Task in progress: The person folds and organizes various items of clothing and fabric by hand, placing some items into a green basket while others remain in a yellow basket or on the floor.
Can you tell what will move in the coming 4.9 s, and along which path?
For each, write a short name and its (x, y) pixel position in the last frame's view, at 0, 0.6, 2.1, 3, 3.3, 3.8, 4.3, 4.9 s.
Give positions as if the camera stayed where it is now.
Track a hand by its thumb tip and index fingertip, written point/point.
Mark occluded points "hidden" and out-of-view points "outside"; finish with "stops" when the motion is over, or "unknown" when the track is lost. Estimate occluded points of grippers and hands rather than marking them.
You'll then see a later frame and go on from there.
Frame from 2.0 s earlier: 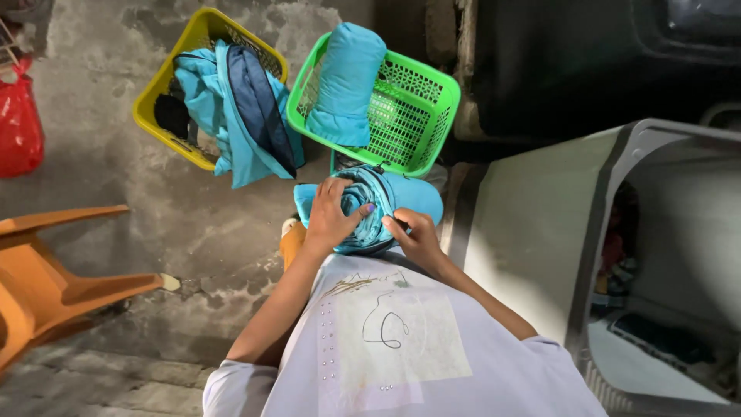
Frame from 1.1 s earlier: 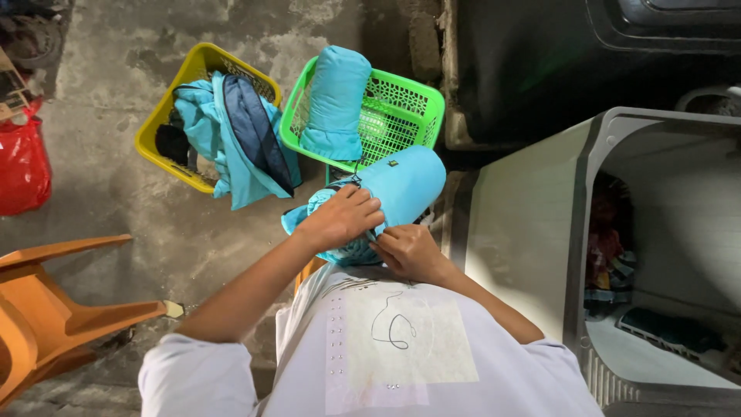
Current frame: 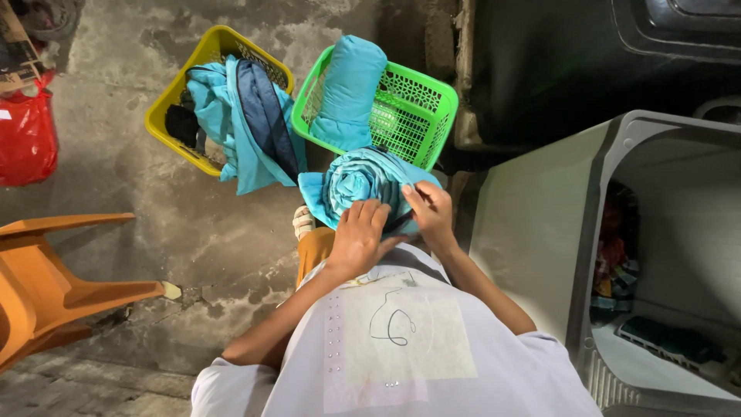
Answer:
turquoise fabric sheet with black trim: (357, 188) (340, 202) (347, 211) (371, 209) (374, 207) (392, 203) (369, 200) (372, 214)
turquoise drawstring stuff sack: (417, 178) (393, 209) (408, 220) (427, 217) (426, 228) (435, 210) (446, 188) (449, 207)
left hand: (398, 237)/(385, 207) (383, 217)/(367, 228) (392, 248)/(369, 256) (402, 261)/(383, 261) (401, 262)/(383, 261) (387, 255)/(382, 244) (383, 209)/(361, 203) (392, 197)/(374, 210)
right hand: (406, 190)/(414, 208) (396, 189)/(393, 193) (386, 186)/(380, 178) (401, 178)/(391, 170) (401, 183)/(392, 174) (435, 178)/(433, 178) (417, 207)/(411, 205) (412, 219)/(413, 221)

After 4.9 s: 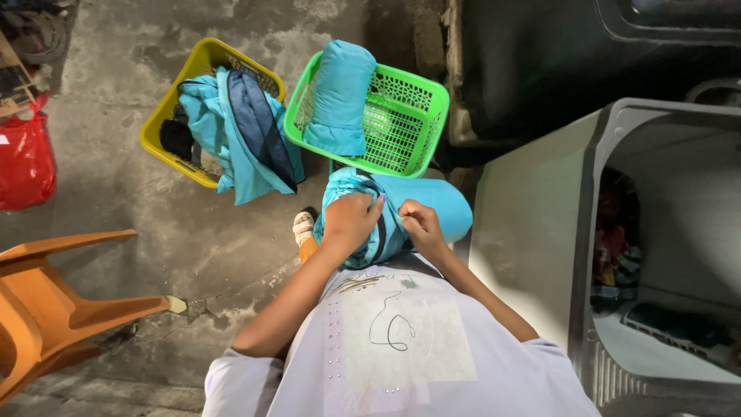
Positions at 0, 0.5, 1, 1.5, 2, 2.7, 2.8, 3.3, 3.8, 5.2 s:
turquoise fabric sheet with black trim: (365, 218) (354, 214) (365, 212) (369, 205) (363, 187) (346, 211) (347, 210) (346, 214) (346, 215) (337, 212)
turquoise drawstring stuff sack: (441, 206) (413, 182) (432, 217) (433, 237) (432, 158) (413, 190) (410, 188) (398, 209) (400, 215) (389, 183)
left hand: (383, 199)/(367, 213) (394, 225)/(378, 236) (407, 243)/(388, 250) (404, 244)/(387, 250) (367, 220)/(356, 198) (376, 232)/(363, 238) (376, 234)/(364, 240) (378, 238)/(367, 242) (377, 238)/(367, 243) (372, 230)/(350, 244)
right hand: (405, 221)/(406, 223) (404, 200)/(410, 199) (390, 189)/(388, 181) (395, 176)/(402, 173) (417, 190)/(418, 182) (389, 231)/(405, 216) (388, 224)/(403, 199) (401, 207)/(400, 198) (408, 213)/(402, 204) (388, 206)/(392, 190)

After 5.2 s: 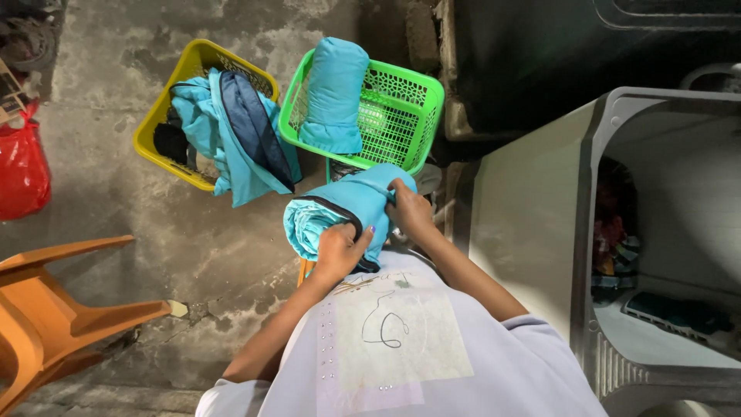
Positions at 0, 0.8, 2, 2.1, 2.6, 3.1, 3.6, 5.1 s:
turquoise fabric sheet with black trim: (336, 214) (362, 211) (352, 220) (335, 214) (337, 218) (352, 215) (373, 209) (308, 244)
turquoise drawstring stuff sack: (388, 182) (425, 227) (419, 182) (405, 178) (404, 218) (422, 217) (432, 233) (370, 165)
left hand: (373, 231)/(351, 246) (392, 249)/(368, 255) (358, 210)/(340, 223) (377, 229)/(355, 241) (387, 250)/(373, 256) (398, 260)/(384, 260) (379, 257)/(370, 255) (306, 177)/(309, 177)
right hand: (388, 205)/(392, 189) (406, 190)/(410, 185) (406, 220)/(415, 214) (401, 215)/(408, 204) (400, 201)/(400, 181) (407, 195)/(400, 180) (419, 195)/(413, 184) (335, 231)/(330, 211)

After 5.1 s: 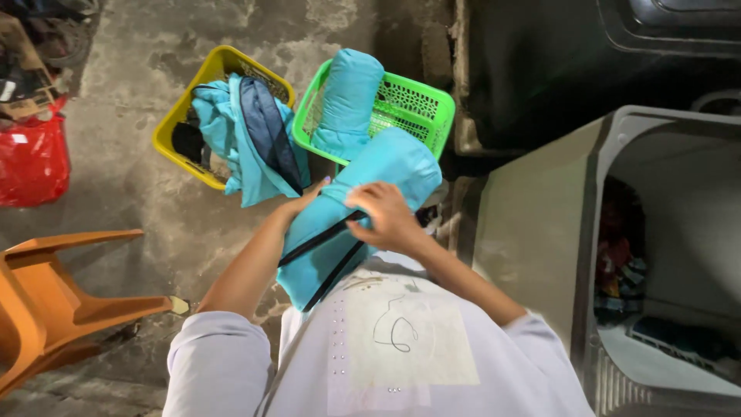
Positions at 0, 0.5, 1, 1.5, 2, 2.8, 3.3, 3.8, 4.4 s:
turquoise fabric sheet with black trim: (324, 241) (341, 236) (349, 231) (356, 230) (348, 235) (330, 241) (385, 167) (398, 160) (387, 162)
turquoise drawstring stuff sack: (394, 166) (418, 168) (424, 163) (430, 194) (420, 176) (427, 229) (412, 246) (410, 261) (412, 260)
left hand: (328, 179)/(330, 181) (337, 174)/(342, 182) (368, 195)/(342, 195) (373, 203)/(346, 198) (356, 204)/(334, 205) (366, 196)/(367, 199) (374, 197)/(384, 179) (409, 265)/(395, 214) (404, 268)/(395, 233)
right hand: (355, 226)/(352, 205) (369, 181)/(360, 171) (395, 185)/(391, 164) (400, 162)/(405, 162) (428, 176)/(405, 181) (429, 186)/(424, 193) (408, 192)/(425, 196) (403, 217)/(431, 224) (439, 269)/(431, 211)

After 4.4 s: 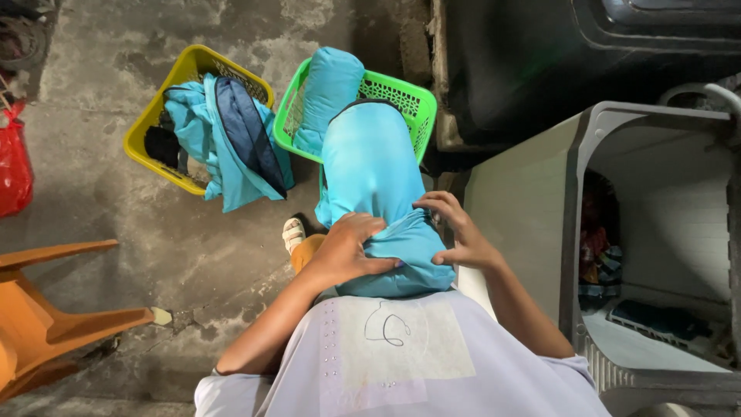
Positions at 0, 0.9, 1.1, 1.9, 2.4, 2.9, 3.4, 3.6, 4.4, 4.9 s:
turquoise fabric sheet with black trim: (370, 160) (370, 178) (376, 181) (359, 177) (362, 174) (352, 187) (356, 189) (359, 190) (360, 197) (373, 200)
turquoise drawstring stuff sack: (402, 257) (394, 262) (391, 264) (387, 244) (381, 243) (376, 244) (375, 245) (370, 245) (356, 259) (350, 250)
left hand: (395, 266)/(383, 231) (392, 257)/(382, 227) (394, 254)/(386, 225) (381, 221)/(361, 210) (374, 220)/(359, 206) (365, 221)/(349, 214) (361, 226)/(347, 219) (354, 228)/(345, 212) (312, 254)/(319, 246) (349, 198)/(362, 201)
right hand: (430, 264)/(417, 207) (434, 274)/(418, 228) (422, 267)/(412, 228) (405, 235)/(402, 210) (396, 218)/(403, 210) (399, 249)/(399, 216) (388, 244)/(410, 234) (385, 244)/(408, 236) (384, 254)/(394, 234) (390, 259)/(396, 250)

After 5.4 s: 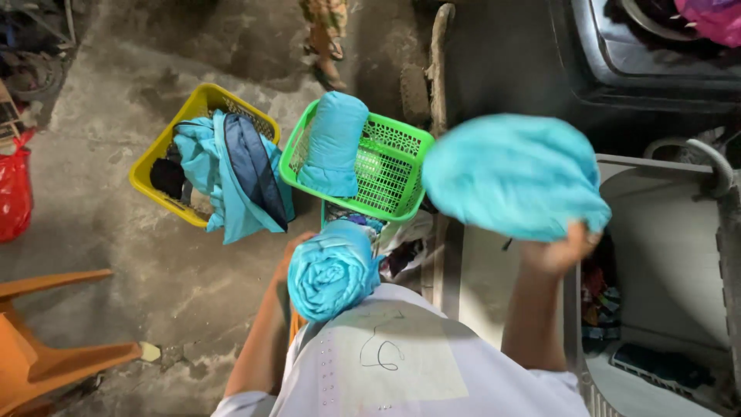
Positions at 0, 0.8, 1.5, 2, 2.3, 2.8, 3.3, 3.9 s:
turquoise fabric sheet with black trim: (332, 272) (283, 262) (251, 242) (269, 222) (272, 209) (254, 164) (262, 177) (274, 189)
turquoise drawstring stuff sack: (515, 176) (342, 170) stops
left hand: (320, 244)/(325, 236) (262, 238)/(267, 235) (237, 215)/(244, 211) (232, 206)/(240, 205) (193, 195)/(202, 199) (117, 139)/(121, 164) (217, 161)/(204, 140) (189, 168)/(187, 152)
right hand: (543, 217)/(563, 203) (332, 265)/(325, 238) (303, 255)/(301, 247) (301, 228)/(297, 212) (346, 177)/(341, 168) (387, 110)/(388, 98) (328, 135)/(327, 128) (303, 148)/(312, 147)

